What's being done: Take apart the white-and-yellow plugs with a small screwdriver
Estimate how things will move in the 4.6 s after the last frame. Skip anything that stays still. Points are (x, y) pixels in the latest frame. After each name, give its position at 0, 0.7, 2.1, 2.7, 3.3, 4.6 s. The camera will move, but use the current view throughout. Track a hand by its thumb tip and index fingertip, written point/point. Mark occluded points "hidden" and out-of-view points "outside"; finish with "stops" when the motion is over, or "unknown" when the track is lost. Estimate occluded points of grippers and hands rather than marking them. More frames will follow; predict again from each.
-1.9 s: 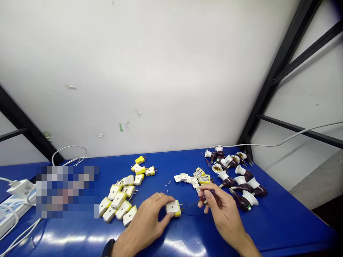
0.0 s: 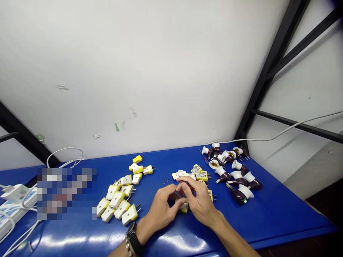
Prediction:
small screwdriver: (182, 193) (183, 190) (204, 178) (207, 180) (199, 201) (214, 185)
white-and-yellow plug: (183, 207) (183, 208) (182, 204) (182, 204) (189, 204) (206, 196)
white plug cover: hidden hidden (168, 184) (164, 179) (186, 181) (184, 180)
left hand: (183, 198)/(184, 200) (182, 198)/(183, 199) (168, 182)/(171, 187) (164, 175)/(165, 176) (187, 184)/(192, 174) (133, 220)/(141, 208)
right hand: (182, 183)/(174, 181) (181, 185)/(174, 179) (211, 173)/(205, 170) (203, 179)/(197, 181) (195, 211)/(194, 199) (211, 180)/(203, 178)

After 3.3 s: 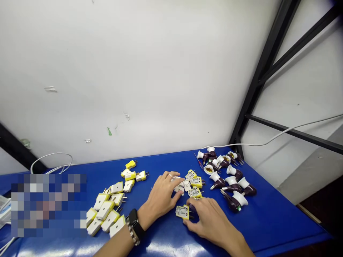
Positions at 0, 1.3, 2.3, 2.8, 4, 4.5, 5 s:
small screwdriver: (193, 209) (207, 193) (176, 204) (174, 199) (173, 198) (172, 198) (173, 202)
white-and-yellow plug: (182, 212) (197, 207) stops
white-and-yellow plug: (117, 226) (121, 225) (173, 217) (171, 216) (171, 218) (174, 218) (175, 220)
left hand: (181, 191)/(185, 180) (122, 231)/(132, 218) (171, 211)/(175, 216) (169, 207)/(172, 216) (170, 206)/(174, 209) (172, 210)/(173, 210) (172, 210)/(176, 209)
right hand: (188, 220)/(187, 207) (204, 188)/(196, 185) (171, 201)/(164, 200) (171, 198)/(167, 201) (166, 196)/(161, 189) (168, 193)/(165, 196) (171, 196)/(165, 203)

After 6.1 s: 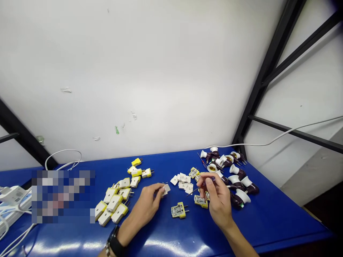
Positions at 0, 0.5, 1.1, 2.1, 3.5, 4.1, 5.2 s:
small screwdriver: (207, 183) (195, 196) (188, 209) (227, 188) (191, 203) (181, 199) (179, 199)
white-and-yellow plug: (178, 211) (178, 211) (179, 212) (203, 201) stops
white-and-yellow plug: (120, 213) (120, 213) (120, 213) hidden (169, 219) (177, 213) (179, 215)
white plug cover: (166, 188) (172, 182) (184, 186) hidden hidden hidden hidden
left hand: (166, 188)/(169, 189) (170, 178)/(172, 182) (187, 190)/(191, 176) (145, 194)/(151, 185) (164, 230)/(170, 214) (172, 214)/(179, 208) (175, 205)/(183, 209)
right hand: (206, 178)/(200, 178) (188, 192)/(185, 199) (182, 224)/(180, 208) (226, 183)/(215, 183) (189, 198)/(183, 201) (178, 199)/(173, 204) (178, 190)/(169, 187)

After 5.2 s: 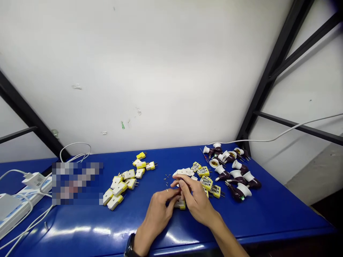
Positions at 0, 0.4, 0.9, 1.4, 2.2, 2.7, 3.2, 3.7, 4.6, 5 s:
small screwdriver: (181, 188) (181, 188) (182, 187) (182, 186) (186, 185) (201, 179) (190, 208) (219, 185) (222, 178) (209, 183)
white-and-yellow plug: (180, 203) (180, 203) (178, 203) (179, 204) (179, 203) (179, 203) (180, 207) (207, 180) (207, 176) (207, 176)
white-and-yellow plug: (120, 188) (120, 188) (120, 188) (120, 188) (120, 188) (120, 188) (120, 188) (120, 188) (120, 189) (139, 194)
left hand: (177, 195)/(184, 199) (178, 195)/(184, 193) (178, 193)/(185, 196) (179, 194)/(182, 195) (178, 212)/(178, 195) (165, 183)/(169, 177) (177, 211)/(183, 204) (184, 181)/(188, 176) (124, 188)/(122, 183) (139, 198)/(138, 190)
right hand: (179, 180)/(171, 177) (179, 180)/(172, 177) (177, 183)/(169, 170) (175, 184)/(170, 178) (182, 177)/(177, 176) (201, 173)/(195, 171) (187, 219)/(181, 201) (208, 184)/(209, 175) (216, 173)/(210, 168) (208, 174)/(204, 172)

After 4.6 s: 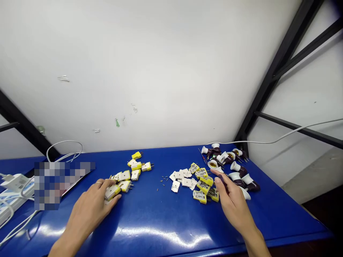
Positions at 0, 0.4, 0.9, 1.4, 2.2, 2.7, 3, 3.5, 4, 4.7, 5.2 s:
small screwdriver: (221, 182) (208, 188) (184, 198) (179, 198) (178, 196) (175, 198) (176, 199) (190, 191) (200, 186) (183, 214) (200, 208)
white-and-yellow plug: (113, 192) (132, 199) (175, 212) (176, 216) (177, 217) (175, 217) (175, 217) (174, 214) (174, 214) (174, 215) (187, 204)
left hand: (117, 191)/(115, 185) (133, 203)/(132, 195) (170, 218)/(178, 204) (172, 205)/(180, 214) (172, 206)/(178, 208) (173, 207)/(176, 203) (173, 207)/(175, 202) (170, 223)/(172, 202) (159, 190)/(164, 188) (159, 182)/(165, 181) (178, 190)/(182, 182)
right hand: (215, 176)/(209, 170) (208, 179)/(203, 175) (181, 194)/(176, 193) (175, 200)/(168, 192) (172, 198)/(164, 185) (171, 195)/(165, 194) (171, 199)/(165, 194) (199, 181)/(191, 180) (213, 179)/(205, 178) (175, 227)/(171, 207) (186, 211)/(186, 199)

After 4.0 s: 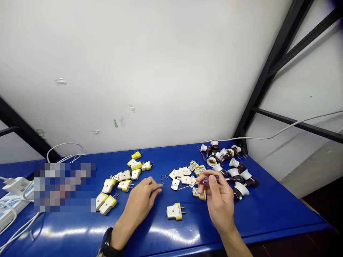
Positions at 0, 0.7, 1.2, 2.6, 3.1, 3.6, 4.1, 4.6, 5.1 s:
small screwdriver: (198, 183) (183, 211) (199, 205) (204, 195) (182, 185) (181, 185) (180, 184) (175, 184) (175, 183)
white-and-yellow plug: (174, 211) (174, 213) (186, 202) hidden hidden hidden hidden hidden hidden
white-and-yellow plug: (108, 205) (108, 205) (108, 205) (140, 222) (173, 196) (171, 197) stops
white plug cover: hidden hidden (177, 183) (178, 175) hidden hidden hidden hidden hidden
left hand: (159, 188)/(164, 187) (159, 181)/(165, 180) (178, 188)/(181, 180) (135, 228)/(143, 215) (173, 202)/(178, 193) (172, 203)/(177, 193) (173, 191)/(178, 196) (174, 191)/(177, 195) (175, 191)/(179, 193)
right hand: (211, 176)/(203, 175) (175, 224)/(172, 205) (186, 208)/(186, 197) (204, 184)/(196, 185) (179, 181)/(175, 182) (177, 181)/(174, 182) (173, 179)/(173, 183) (172, 175)/(167, 175) (173, 175)/(167, 175)

